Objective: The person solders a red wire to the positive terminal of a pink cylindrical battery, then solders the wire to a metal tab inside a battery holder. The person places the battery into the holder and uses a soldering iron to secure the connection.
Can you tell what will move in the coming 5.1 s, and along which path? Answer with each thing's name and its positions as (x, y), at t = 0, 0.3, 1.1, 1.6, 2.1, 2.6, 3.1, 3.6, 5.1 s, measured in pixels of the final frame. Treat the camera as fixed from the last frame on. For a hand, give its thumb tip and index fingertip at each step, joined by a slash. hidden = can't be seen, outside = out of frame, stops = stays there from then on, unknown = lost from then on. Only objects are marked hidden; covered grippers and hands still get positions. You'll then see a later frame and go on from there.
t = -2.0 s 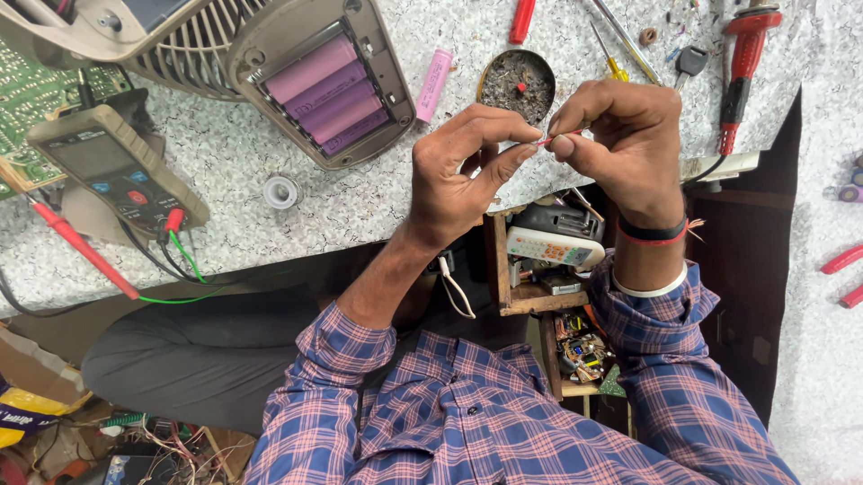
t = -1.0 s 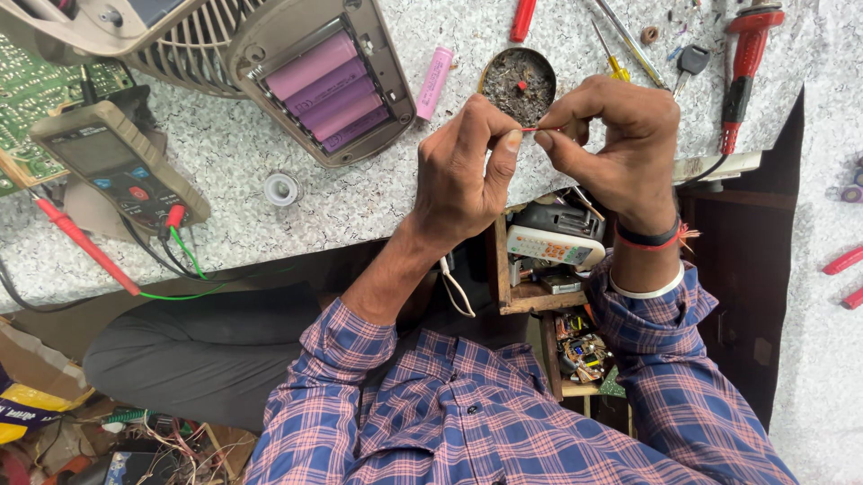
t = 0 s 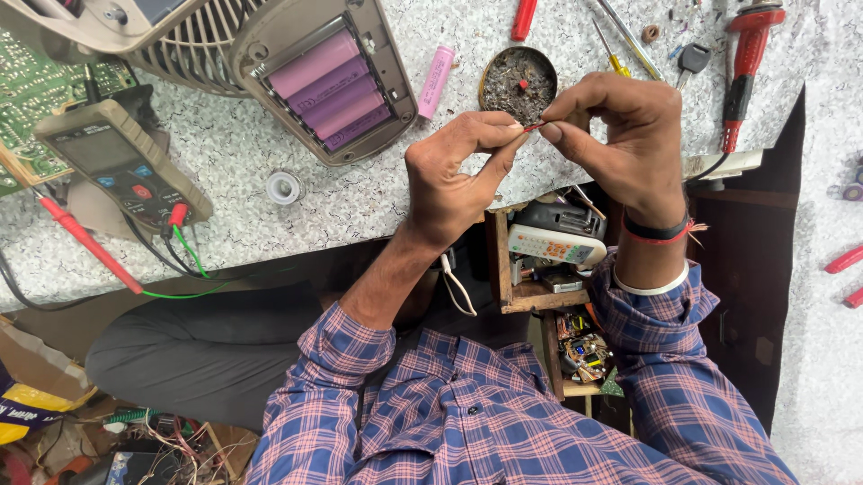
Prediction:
short red wire: (534, 125) (540, 109) (543, 120) (542, 140) hidden hidden hidden hidden (580, 96)
round flux tin: (518, 84) (518, 84) (521, 93) (541, 93) (559, 90) (562, 91) (558, 92) (555, 90) (531, 92)
left hand: (519, 142)/(516, 133) (523, 137)/(510, 94) (519, 135)/(497, 57) (538, 144)/(524, 92) (525, 142)/(537, 113) (529, 141)/(543, 117) (533, 143)/(537, 115) (534, 143)/(534, 118) (459, 73)/(438, 20)
right hand: (544, 129)/(554, 122) (552, 106)/(561, 107) (556, 119)/(563, 112) (554, 147)/(559, 132) (556, 157)/(556, 136) (560, 156)/(555, 137) (541, 158)/(548, 136) (539, 154)/(549, 141) (598, 97)/(598, 95)

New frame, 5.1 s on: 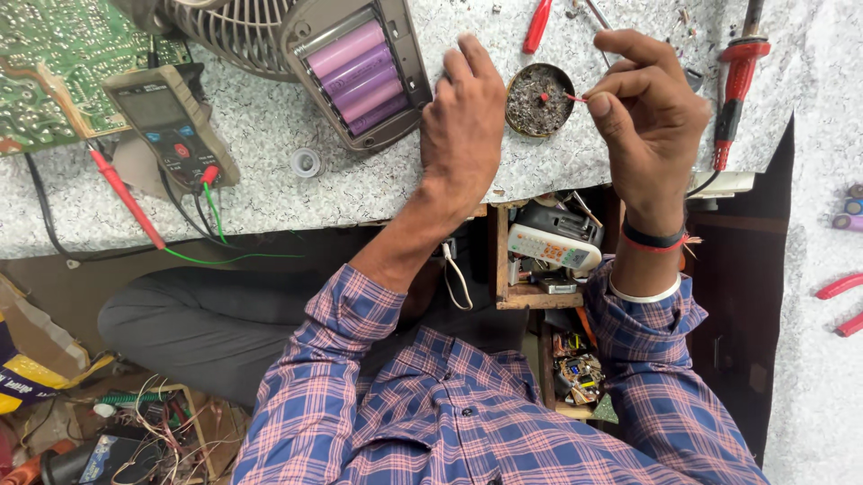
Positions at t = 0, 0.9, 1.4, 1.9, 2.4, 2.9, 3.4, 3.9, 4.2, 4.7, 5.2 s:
short red wire: (577, 98) (514, 131) (527, 105) hidden hidden hidden (465, 131) (468, 139) (479, 138) stops
red soldering iron: (739, 75) (739, 75) (739, 75) (739, 75) (733, 80) (800, 149) (752, 162) (724, 159) (670, 183) (633, 194) (620, 191)
left hand: (472, 81)/(457, 30) (500, 158)/(497, 94) (511, 114)/(511, 102) (499, 114)/(510, 84) (464, 122)/(460, 119) (453, 128)/(450, 119) (452, 129)/(447, 124) (461, 138)/(445, 112) (470, 144)/(446, 109) stops
right hand: (591, 98)/(593, 100) (523, 126)/(533, 127) (530, 116)/(535, 107) (630, 106)/(643, 79) (745, 117)/(716, 102) (855, 173)/(820, 150) (807, 181)/(760, 168) (789, 178)/(727, 165) (673, 200)/(697, 183) (646, 220)/(658, 192) (636, 216)/(637, 185)

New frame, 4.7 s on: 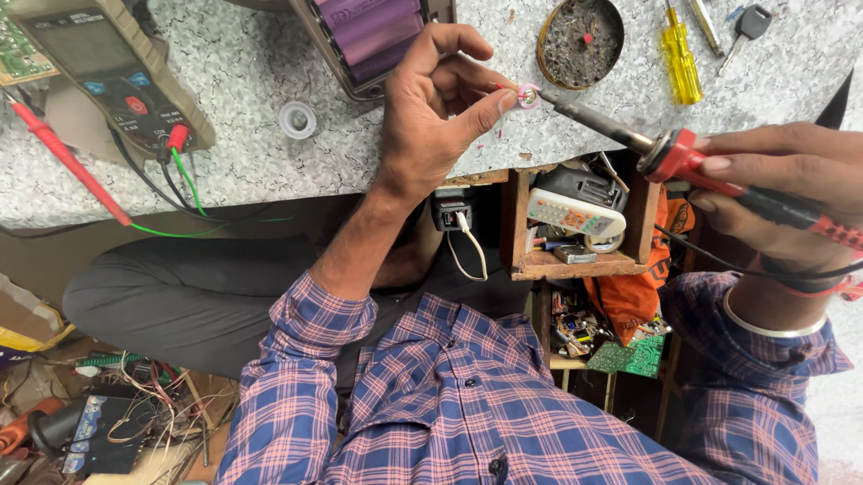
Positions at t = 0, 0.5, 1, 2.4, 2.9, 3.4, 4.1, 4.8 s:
pink cylindrical battery: (525, 97) (525, 97) (525, 97) (525, 97) (525, 97) (525, 97) outside outside
red soldering iron: (690, 164) (681, 163) (676, 164) (731, 176) outside (766, 30) stops
grey battery holder with cells: (374, 27) (374, 27) (374, 27) (374, 27) (374, 27) (374, 27) (374, 27) outside
left hand: (511, 100)/(486, 55) (507, 99)/(483, 57) (508, 101)/(484, 59) (515, 100)/(491, 50) (507, 100)/(483, 47) (511, 100)/(485, 42) (334, 55)/(268, 8) (349, 9)/outside
right hand: (697, 192)/(719, 163) (690, 189)/(699, 156) (683, 190)/(691, 157) (730, 200)/(756, 173) outside (855, 24)/outside (521, 13)/outside (413, 23)/outside

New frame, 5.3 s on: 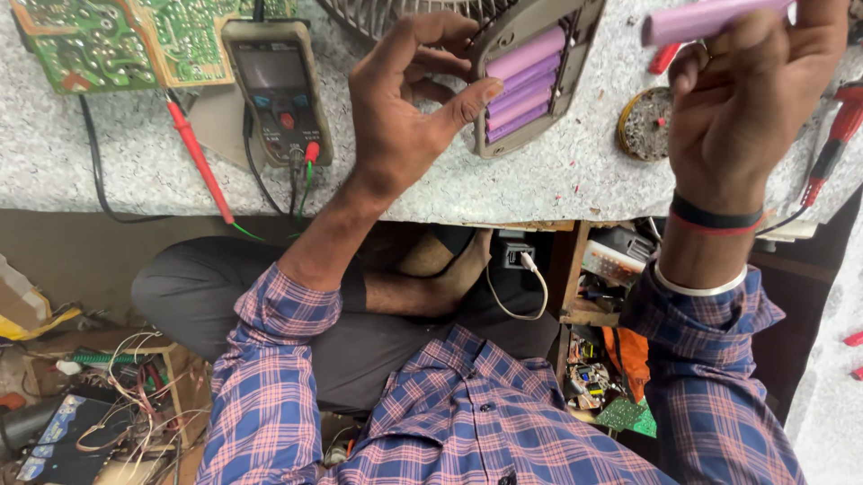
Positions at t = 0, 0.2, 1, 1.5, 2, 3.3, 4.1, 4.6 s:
short red wire: hidden hidden (577, 55) (575, 55) hidden hidden (685, 48) (629, 102)
pink cylindrical battery: (712, 18) (671, 70) (596, 83) (588, 78) (582, 74) (594, 75) (660, 119) (610, 141)
grey battery holder with cells: (529, 78) (529, 81) (520, 99) (519, 102) (520, 107) (531, 112) (538, 114) (527, 118)
left hand: (498, 88)/(473, 34) (491, 87)/(466, 48) (503, 104)/(472, 92) (511, 110)/(481, 100) (512, 111)/(482, 101) (516, 116)/(486, 94) (485, 75)/(483, 46) (481, 63)/(501, 49)
right hand: (755, 14)/outside (739, 29)/outside (573, 77)/(603, 57) (564, 76)/(599, 56) (557, 73)/(596, 54) (576, 53)/(597, 56) (700, 73)/(671, 58) (643, 113)/(632, 91)

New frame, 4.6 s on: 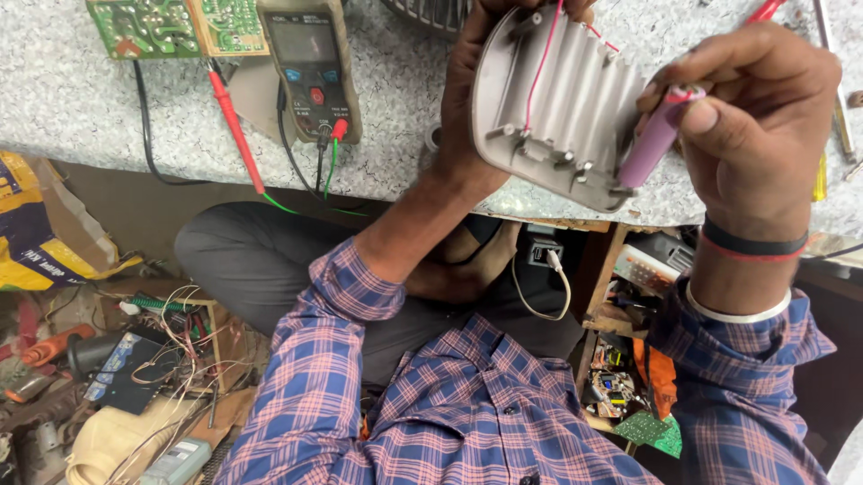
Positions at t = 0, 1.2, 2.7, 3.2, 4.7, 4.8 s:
short red wire: (682, 96) hidden (695, 27) stops
pink cylindrical battery: (654, 139) (658, 81) (663, 77) stops
red soldering iron: outside outside outside (857, 101) (765, 135) (763, 134)
grey battery holder with cells: (560, 108) (549, 94) (543, 86) (549, 88) (545, 78) (548, 77)
left hand: (517, 43)/(540, 29) (496, 73)/(486, 14) (506, 142)/(461, 10) (506, 153)/(475, 15) (511, 157)/(483, 21) (510, 156)/(483, 22)
right hand: (697, 109)/(688, 82) (678, 61)/(695, 30) outside outside (838, 132)/(788, 128) (839, 134)/(788, 131)

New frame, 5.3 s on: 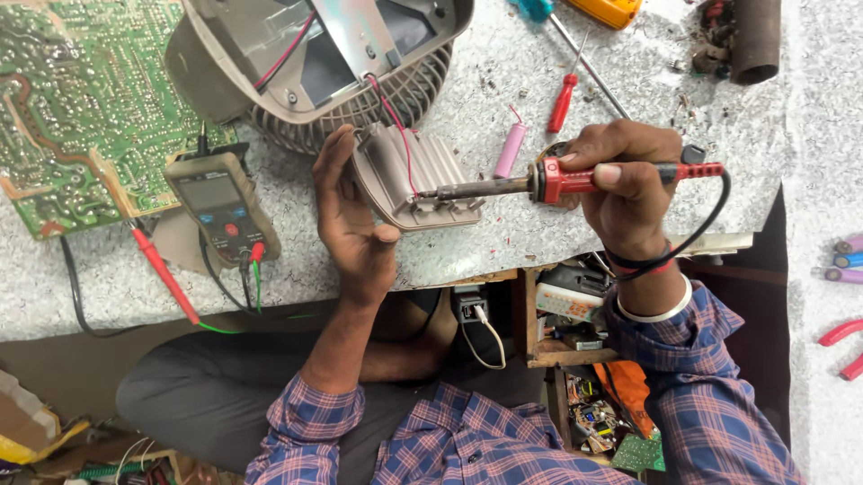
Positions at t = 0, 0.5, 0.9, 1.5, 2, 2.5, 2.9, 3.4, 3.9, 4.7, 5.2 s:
red soldering iron: (566, 181) (571, 181) (591, 173) (592, 177) (594, 180) (616, 167) (590, 191) (577, 199) (573, 198) (568, 216) (556, 227)
left hand: (393, 238)/(346, 143) (393, 238)/(348, 144) (398, 240)/(351, 146) (403, 244)/(350, 141) (409, 243)/(363, 148) (411, 213)/(406, 187) (394, 202)/(396, 185) (396, 203)/(397, 195) stops
right hand: (610, 173)/(576, 168) (611, 170)/(581, 168) (639, 162)/(612, 166) (634, 164)/(606, 166) (640, 165)/(614, 170) (658, 155)/(644, 163) (632, 187)/(612, 177) (616, 195)/(593, 181) (613, 192)/(595, 183) (605, 218)/(577, 197) (565, 234)/(550, 209)

